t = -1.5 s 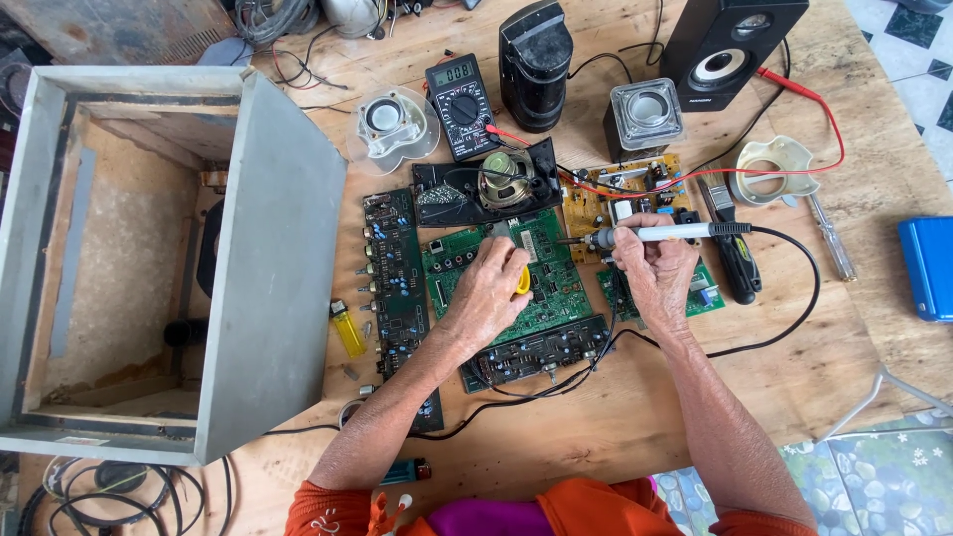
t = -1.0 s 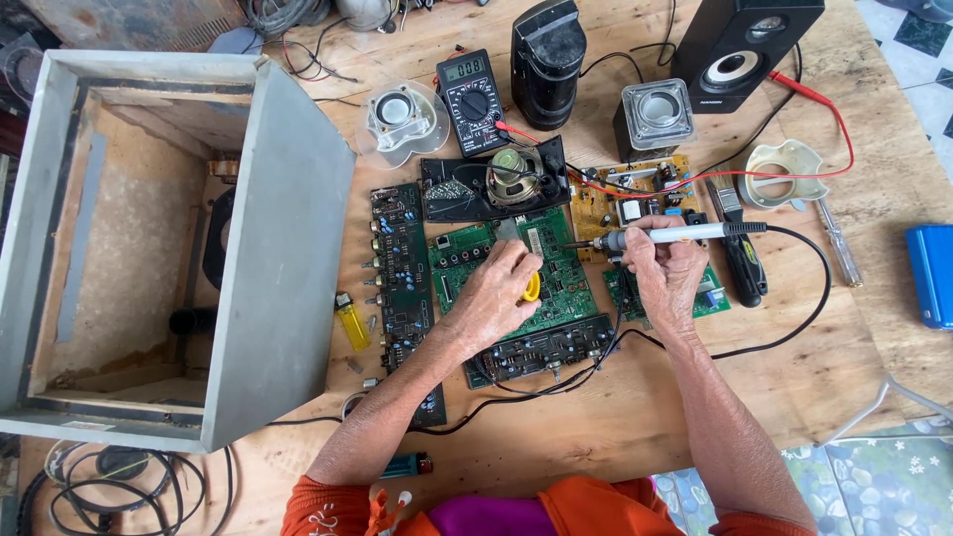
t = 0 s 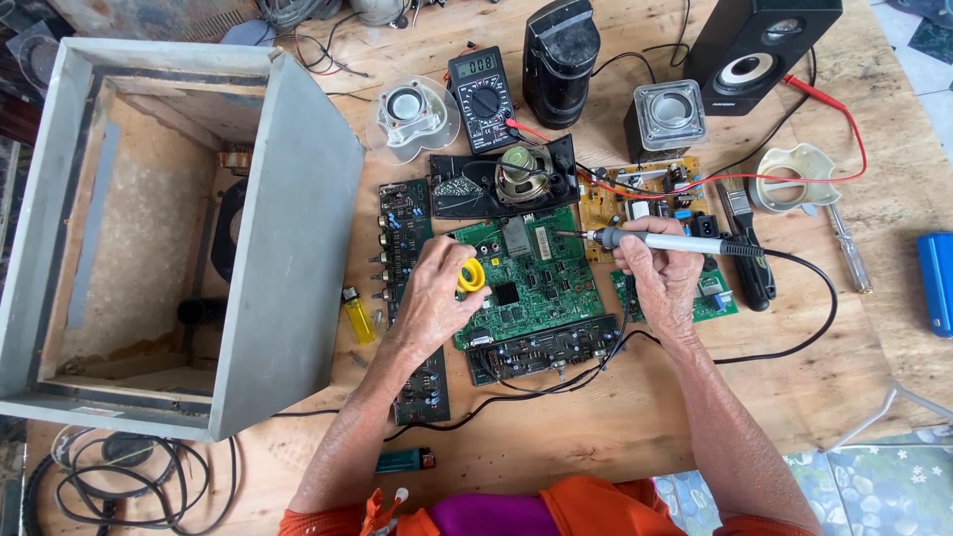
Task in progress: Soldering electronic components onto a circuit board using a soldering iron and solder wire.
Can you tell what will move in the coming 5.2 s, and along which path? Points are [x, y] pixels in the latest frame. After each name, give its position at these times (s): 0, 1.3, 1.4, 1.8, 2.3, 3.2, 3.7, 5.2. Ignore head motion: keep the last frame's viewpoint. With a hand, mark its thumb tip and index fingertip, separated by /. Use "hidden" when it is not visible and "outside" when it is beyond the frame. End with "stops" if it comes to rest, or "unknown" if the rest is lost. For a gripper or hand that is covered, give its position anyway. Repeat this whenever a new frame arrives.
white soldering iron: [670, 243] [583, 234] [580, 236] [578, 239] [574, 242] stops
yellow solder wire spool: [471, 275] [445, 310] stops
left hand: [483, 289]/[474, 257] [460, 323]/[448, 296] [462, 322]/[449, 296] [464, 320]/[451, 293] [462, 320]/[449, 293] stops
right hand: [627, 233]/[627, 227] [539, 240]/[539, 236] [538, 241]/[538, 235] [536, 245]/[536, 238] [532, 247]/[533, 238] stops

